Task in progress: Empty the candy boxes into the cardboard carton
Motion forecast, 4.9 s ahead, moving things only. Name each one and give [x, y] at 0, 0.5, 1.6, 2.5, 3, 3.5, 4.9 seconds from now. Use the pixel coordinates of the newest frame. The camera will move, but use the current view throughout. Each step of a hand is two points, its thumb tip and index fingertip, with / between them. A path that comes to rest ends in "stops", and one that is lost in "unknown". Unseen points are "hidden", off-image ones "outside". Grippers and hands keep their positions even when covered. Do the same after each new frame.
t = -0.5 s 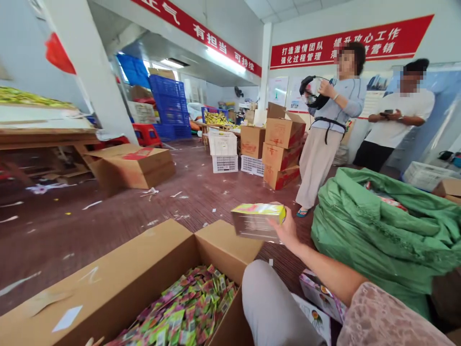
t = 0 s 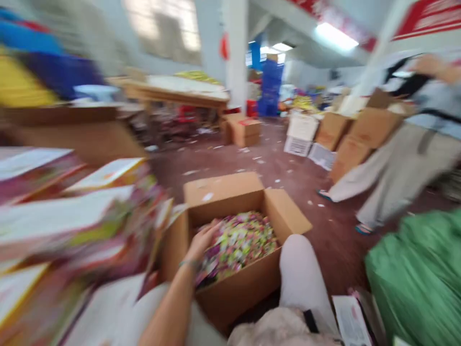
pink passion fruit candy box: outside outside outside [210, 270] [238, 215] [237, 206] [237, 206]
left hand: [224, 220]/[222, 229] [203, 228]/[202, 231] outside [185, 265]/[184, 279] unknown

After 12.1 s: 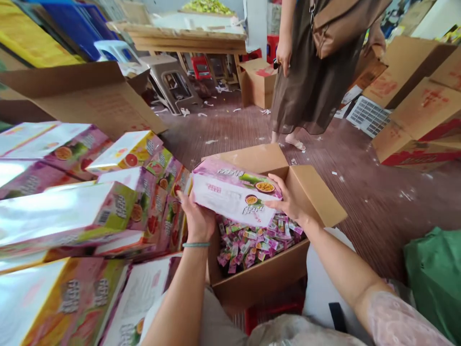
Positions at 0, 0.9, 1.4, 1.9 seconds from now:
pink passion fruit candy box: [236, 192] [253, 206] [245, 187] [257, 192]
left hand: [181, 192]/[207, 183] [217, 199]/[217, 191] [219, 201]/[234, 199] [229, 203]/[238, 202]

